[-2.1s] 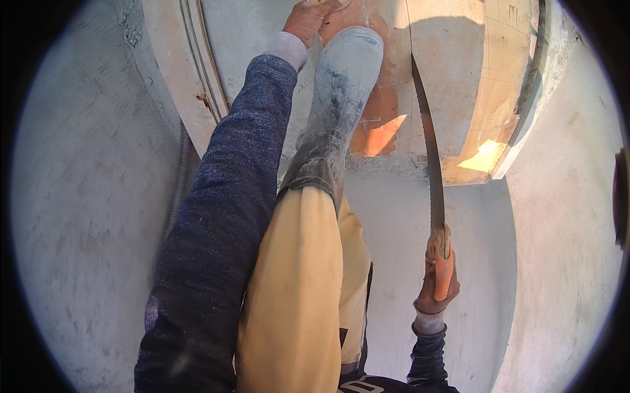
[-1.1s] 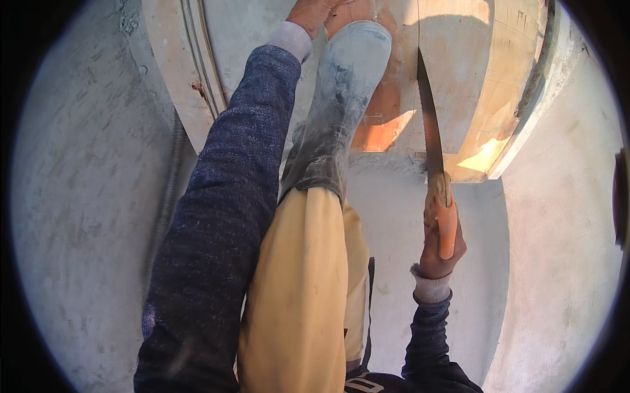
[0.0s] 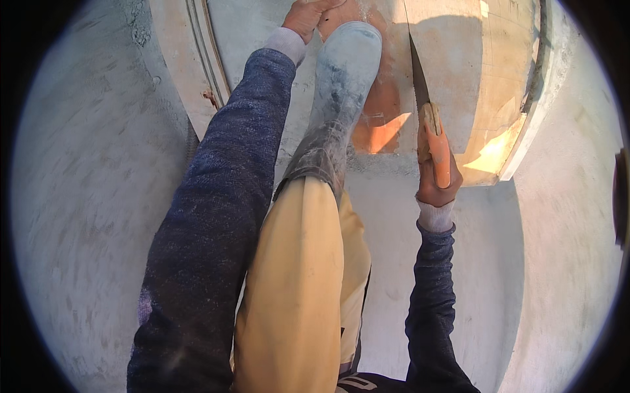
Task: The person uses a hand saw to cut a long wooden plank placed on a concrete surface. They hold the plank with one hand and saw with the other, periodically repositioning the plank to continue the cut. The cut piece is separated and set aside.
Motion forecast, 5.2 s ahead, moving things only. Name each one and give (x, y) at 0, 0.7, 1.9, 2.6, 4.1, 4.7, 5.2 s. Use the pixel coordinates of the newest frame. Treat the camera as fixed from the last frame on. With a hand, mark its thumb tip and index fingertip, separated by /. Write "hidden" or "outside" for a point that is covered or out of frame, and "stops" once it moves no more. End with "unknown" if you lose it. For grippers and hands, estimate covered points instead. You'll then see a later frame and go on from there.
hand saw with orange handle: (429, 116) (436, 199) (424, 163) (426, 150) (395, 109) (415, 97) (426, 104)
left hand: (327, 2)/(325, 1) (327, 1)/(320, 6) outside/(325, 5) outside (272, 154)/(260, 140) (241, 198)/(230, 180) (300, 73)/(307, 69)
right hand: (429, 154)/(432, 136) (440, 256)/(444, 236) (424, 214)/(433, 195) (425, 200)/(429, 179) (383, 135)/(400, 112) (409, 124)/(421, 107) (428, 137)/(432, 117)

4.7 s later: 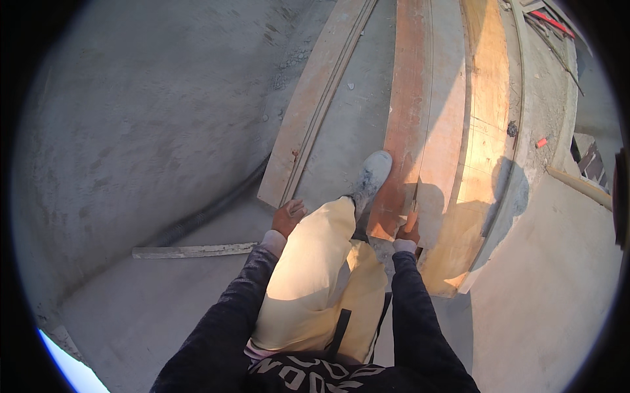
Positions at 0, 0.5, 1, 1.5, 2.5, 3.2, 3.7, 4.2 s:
hand saw with orange handle: (412, 209) (417, 211) (419, 216) (423, 216) (450, 217) (438, 215) (431, 214) (431, 214)
long reddish and grey plywood plank: (428, 103) (428, 103) (434, 150) (440, 153) (452, 160) (439, 167) (438, 160) (438, 135)
left hand: (305, 211)/(300, 201) (364, 171)/(365, 173) (382, 164)/(386, 174) unknown
right hand: (404, 223)/(414, 216) (413, 228)/(418, 220) (413, 233)/(419, 221) (419, 233)/(424, 221) (448, 233)/(453, 219) (431, 233)/(443, 220) (421, 235)/(435, 220) (419, 229)/(435, 216)

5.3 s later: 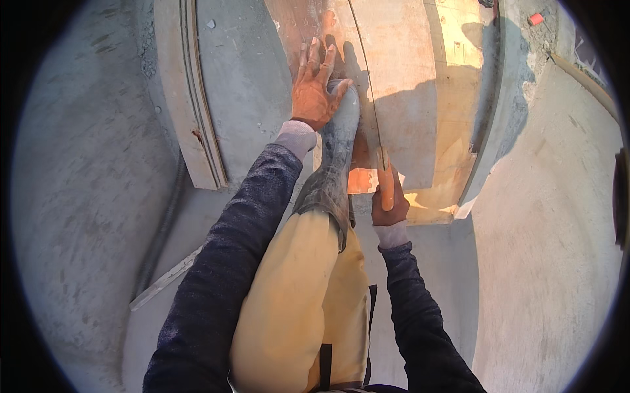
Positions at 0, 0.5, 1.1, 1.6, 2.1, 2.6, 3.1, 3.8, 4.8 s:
hand saw with orange handle: (382, 162) (393, 238) (396, 230) (397, 227) (397, 213) (400, 225) (398, 191) (402, 241) (398, 210)
left hand: (351, 84)/(333, 47) (391, 99)/(405, 57) (390, 96)/(403, 53) (399, 96)/(410, 54) (402, 99)/(416, 56) (398, 94)/(409, 51) (400, 97)/(415, 55) (398, 91)/(409, 49) (399, 95)/(413, 54)
right hand: (380, 189)/(389, 166) (392, 288)/(400, 265) (399, 279)/(404, 258) (398, 271)/(404, 254) (400, 260)/(404, 242) (400, 261)/(407, 243) (400, 227)/(403, 210) (402, 281)/(410, 265) (400, 241)/(406, 226)

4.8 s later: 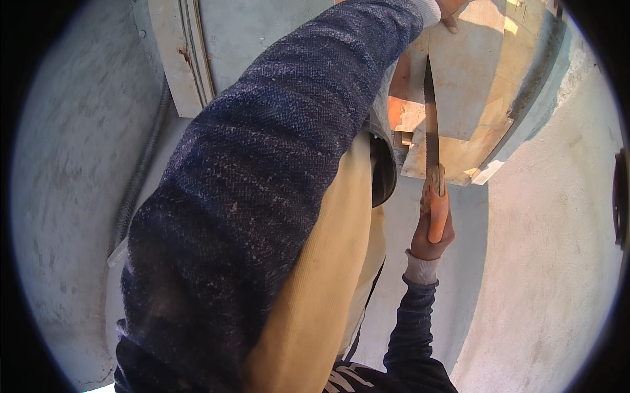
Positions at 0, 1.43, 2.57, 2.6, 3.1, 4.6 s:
hand saw with orange handle: (433, 162) (440, 134) (427, 187) (428, 167) (431, 136) (426, 157)
right hand: (430, 200)/(439, 183) (430, 181)/(441, 161) (422, 221)/(431, 200) (423, 212)/(430, 190) (424, 183)/(432, 164) (422, 191)/(431, 173)

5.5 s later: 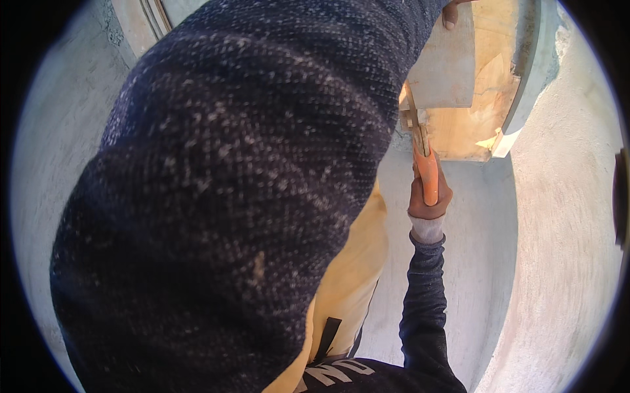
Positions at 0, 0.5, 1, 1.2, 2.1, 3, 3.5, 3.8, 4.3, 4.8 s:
hand saw with orange handle: (420, 140) (423, 133) (412, 148) (418, 194) (404, 143) (417, 144) stops
left hand: (449, 23)/outside (450, 17)/outside (434, 12)/outside (428, 5)/outside (433, 6)/outside (377, 14)/outside (375, 20)/outside outside unknown
right hand: (419, 175)/(427, 149) (422, 174)/(430, 146) (413, 206)/(425, 179) (426, 247)/(437, 220) (404, 203)/(426, 176) (426, 111)/(427, 109) (397, 97)/(402, 110) (439, 101)/(443, 115) (550, 41)/(560, 47) (538, 27)/(537, 31)

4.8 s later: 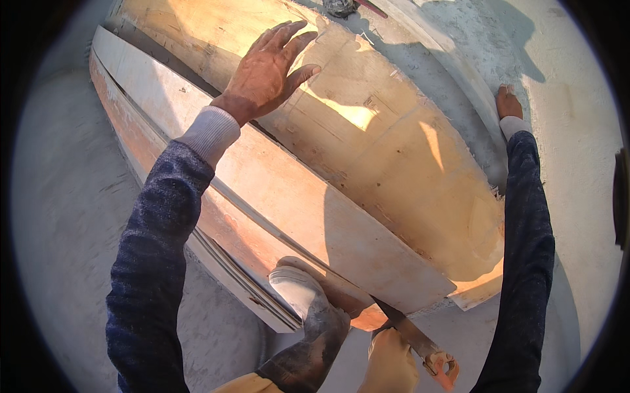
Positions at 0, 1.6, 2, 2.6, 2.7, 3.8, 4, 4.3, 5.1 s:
hand saw with orange handle: (417, 342) (417, 342) (417, 342) (429, 347) (425, 329) (358, 360) (341, 352) (337, 349) (337, 344)
metal file with red handle: hidden hidden hidden outside hidden (387, 352) (368, 343) (363, 337) (375, 326)
right hand: (498, 90)/(502, 91) (492, 90)/(503, 85) (487, 101)/(491, 81) (494, 346)/(500, 341) (498, 359)/(504, 355) (374, 337)/(376, 325) (356, 333)/(357, 323) (350, 330)/(348, 328) (362, 324)/(353, 325)

